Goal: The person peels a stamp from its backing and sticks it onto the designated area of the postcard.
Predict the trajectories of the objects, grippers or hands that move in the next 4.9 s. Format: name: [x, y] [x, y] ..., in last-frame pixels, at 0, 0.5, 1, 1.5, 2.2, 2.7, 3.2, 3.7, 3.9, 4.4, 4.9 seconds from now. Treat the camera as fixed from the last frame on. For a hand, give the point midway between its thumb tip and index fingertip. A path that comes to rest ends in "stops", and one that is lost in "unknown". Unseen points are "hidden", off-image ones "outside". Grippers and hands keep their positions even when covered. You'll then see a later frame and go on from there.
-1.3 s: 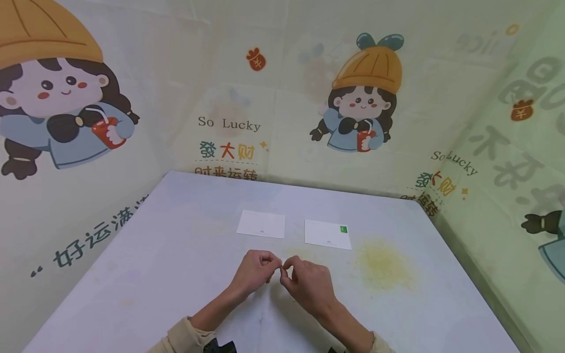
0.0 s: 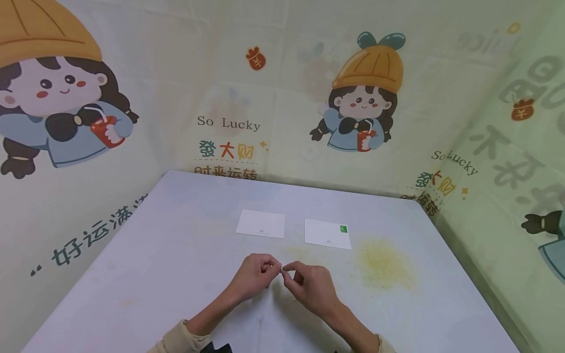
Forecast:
green postage stamp: [281, 270] [280, 271] [279, 270] [276, 268] [277, 271] [278, 274] [280, 272] [283, 259] [284, 255] [283, 242] [284, 234]
small translucent stamp backing: [282, 270] [281, 270] [286, 269] [292, 266] hidden hidden hidden hidden [291, 277] stops
left hand: [280, 272] [279, 273] [279, 272] [275, 270] [276, 272] [278, 276] [278, 274] [269, 261] [264, 257] [255, 243] [254, 234]
right hand: [282, 277] [281, 276] [287, 270] [297, 266] [287, 277] [286, 283] [288, 278] [289, 264] [289, 260] [287, 247] [287, 240]

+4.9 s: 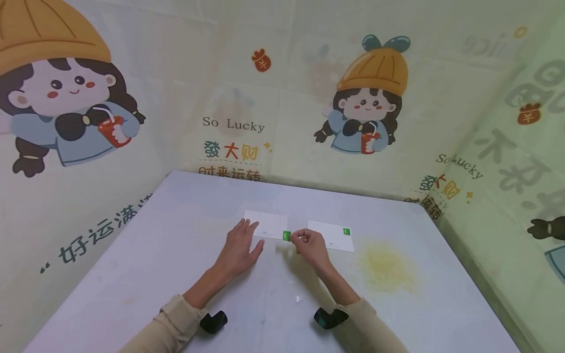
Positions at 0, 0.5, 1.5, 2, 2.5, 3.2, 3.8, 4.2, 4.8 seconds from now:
green postage stamp: [287, 235] [286, 231] [285, 220] stops
left hand: [257, 235] [254, 230] [250, 225] [248, 226] stops
right hand: [290, 241] [289, 236] [289, 224] [289, 224] [288, 223] [287, 224] [290, 217] [288, 220] [281, 223]

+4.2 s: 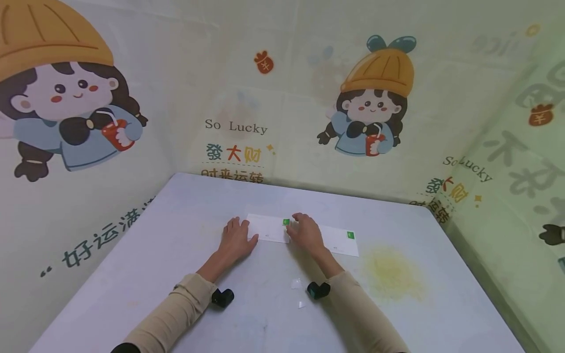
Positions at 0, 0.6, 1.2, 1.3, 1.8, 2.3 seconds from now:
right hand: [290, 224] [284, 226] [278, 230] stops

